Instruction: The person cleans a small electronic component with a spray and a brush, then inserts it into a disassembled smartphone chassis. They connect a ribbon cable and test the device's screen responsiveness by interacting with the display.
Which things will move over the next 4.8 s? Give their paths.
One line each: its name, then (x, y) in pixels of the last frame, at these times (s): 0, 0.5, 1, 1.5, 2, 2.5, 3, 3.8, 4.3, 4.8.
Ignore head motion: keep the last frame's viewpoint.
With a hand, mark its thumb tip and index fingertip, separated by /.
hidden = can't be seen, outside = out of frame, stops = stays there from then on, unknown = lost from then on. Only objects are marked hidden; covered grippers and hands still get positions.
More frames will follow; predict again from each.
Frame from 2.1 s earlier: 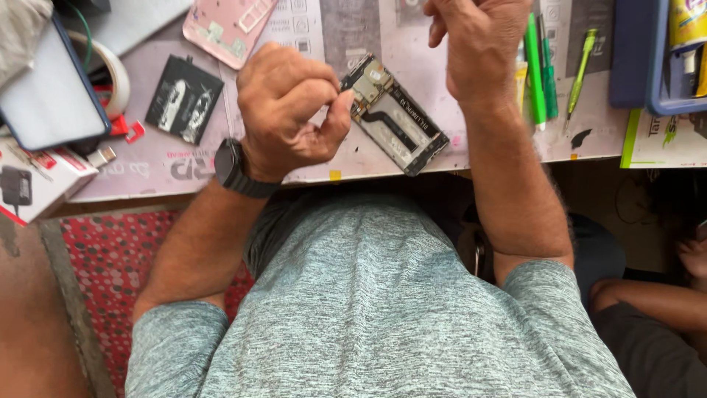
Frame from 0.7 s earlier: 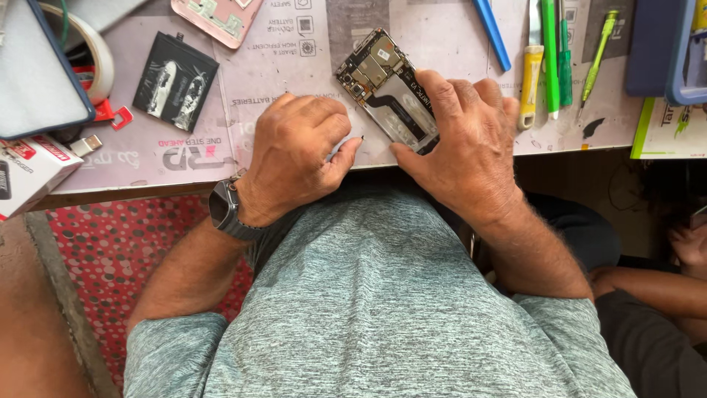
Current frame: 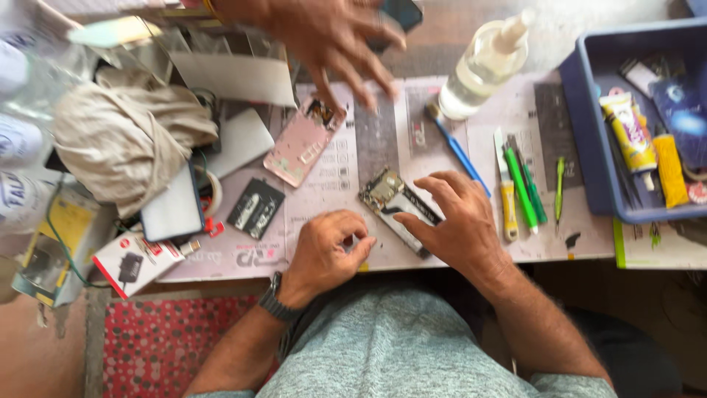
left hand: (373, 242)/(361, 239) (426, 179)/(397, 182) (420, 150)/(390, 156) (413, 148)/(387, 155) (408, 145)/(388, 156) (407, 136)/(383, 150) (407, 147)/(388, 147) (402, 147)/(387, 149) stops
right hand: (398, 218)/(417, 182) (400, 170)/(410, 146) (399, 169)/(400, 146) (417, 127)/(426, 91) (401, 121)/(425, 75) (427, 106)/(464, 23) (376, 153)/(399, 107) (379, 145)/(399, 108) (385, 136)/(402, 104) (386, 134)/(402, 104)

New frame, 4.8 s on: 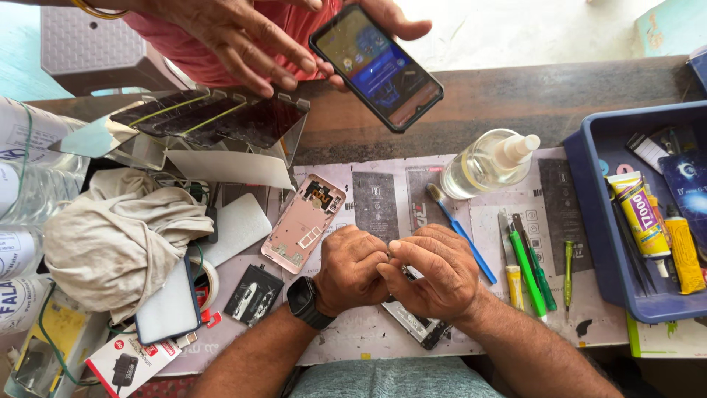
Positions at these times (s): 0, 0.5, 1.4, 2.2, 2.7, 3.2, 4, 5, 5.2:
black smartphone with colorful lit screen: (377, 69) (377, 69) (377, 69) (377, 69) (377, 69) (377, 69) (370, 70) (378, 128) (380, 125)
left hand: (400, 258)/(382, 266) (403, 258)/(382, 267) (407, 258)/(381, 273) (405, 254)/(380, 268) (404, 253)/(379, 268) (404, 259)/(378, 273) (409, 265)/(387, 279) (370, 200)/(368, 195) (334, 149)/(379, 143)
right hand: (380, 263)/(395, 244) (382, 260)/(395, 243) (350, 131)/(340, 87) (340, 43)/(309, 41) unknown

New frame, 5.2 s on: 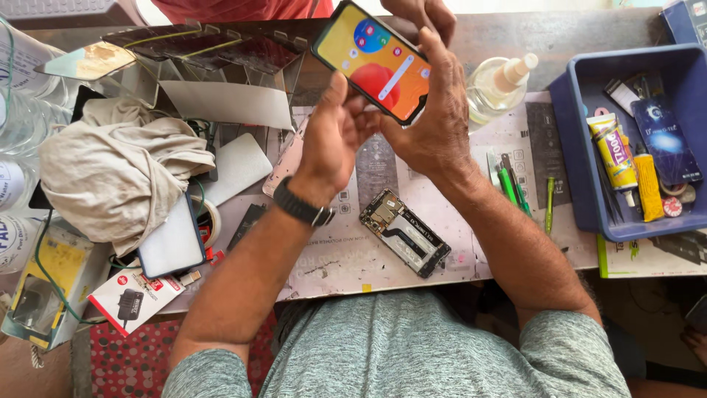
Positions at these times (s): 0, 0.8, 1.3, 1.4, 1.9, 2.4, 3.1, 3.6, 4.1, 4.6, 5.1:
black smartphone with colorful lit screen: (372, 62) (369, 35) (377, 37) (373, 40) (376, 39) (376, 42) (361, 71) (367, 68) (361, 63) (365, 56) (368, 67)
left hand: (332, 78)/(373, 78) (286, 45)/(368, 21) (289, 41)/(375, 15) (289, 43)/(372, 18) (292, 45)/(375, 18) (295, 46)/(378, 23) (249, 41)/(370, 45) (316, 60)/(379, 71) (323, 61)/(375, 62) (319, 54)/(376, 61) (322, 55)/(369, 64)
right hand: (382, 112)/(430, 34) (361, 100)/(391, 47) (373, 117)/(410, 70) (365, 102)/(409, 40) (377, 100)/(410, 50) (365, 94)/(392, 49) (401, 72)/(375, 37) (366, 143)/(386, 79) (355, 158)/(366, 105) (364, 125)/(403, 57) (354, 144)/(371, 90)

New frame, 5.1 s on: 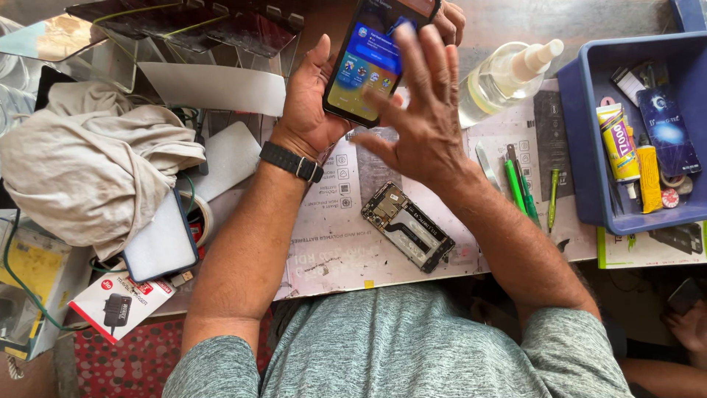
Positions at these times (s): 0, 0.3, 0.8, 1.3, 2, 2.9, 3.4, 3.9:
black smartphone with colorful lit screen: (378, 55) (371, 55) (374, 60) (379, 52) (371, 59) (366, 64) (372, 58) (366, 61)
left hand: (318, 33)/(371, 45) (316, 36)/(378, 46) (326, 45)/(376, 47) (329, 39)/(382, 49) (326, 42)/(380, 50) (320, 50)/(368, 45) stops
right hand: (352, 135)/(372, 75) (359, 141)/(392, 78) (351, 158)/(372, 102) (362, 125)/(404, 55) (360, 138)/(399, 72) (344, 167)/(353, 113) (355, 143)/(387, 86) (346, 169)/(358, 113)

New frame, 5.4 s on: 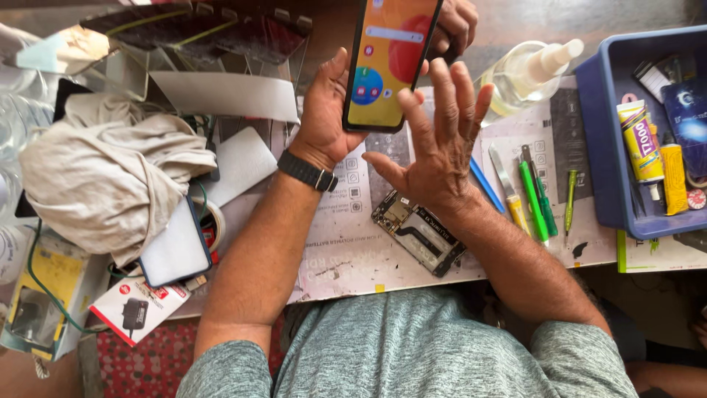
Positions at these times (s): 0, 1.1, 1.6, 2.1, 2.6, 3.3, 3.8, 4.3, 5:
black smartphone with colorful lit screen: (389, 59) (392, 53) (385, 49) (383, 60) (385, 59) (397, 43) (393, 39) (391, 46) (384, 57)
left hand: (339, 48)/(392, 45) (345, 39)/(402, 41) (335, 33)/(398, 31) (336, 37)/(400, 39) (341, 38)/(405, 33) (348, 26)/(400, 33) (343, 23)/(397, 30) (346, 41)/(388, 44) (334, 36)/(399, 43)
right hand: (364, 153)/(402, 87) (370, 129)/(410, 57) (359, 156)/(396, 96) (355, 189)/(376, 133) (353, 149)/(412, 65) (359, 132)/(427, 51) (349, 141)/(380, 79) (340, 156)/(336, 112) (378, 149)/(413, 124)

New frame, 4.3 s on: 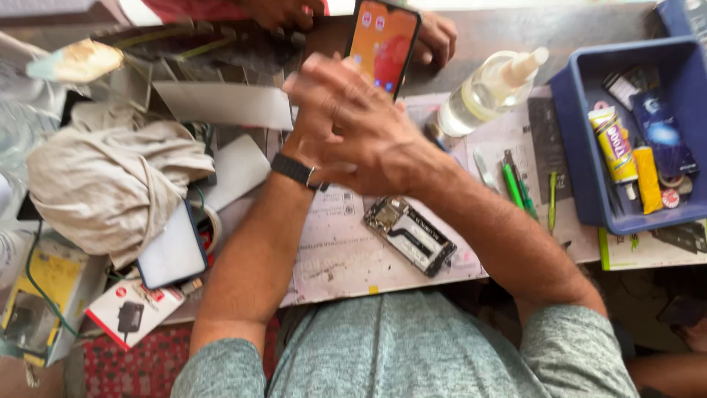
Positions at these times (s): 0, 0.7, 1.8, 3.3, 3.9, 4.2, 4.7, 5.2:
right hand: (333, 163)/(329, 120) (369, 155)/(401, 132) (349, 140)/(378, 78) (366, 96)/(389, 12) (361, 110)/(375, 25) (347, 120)/(360, 42) (339, 128)/(354, 51) (336, 129)/(351, 55)

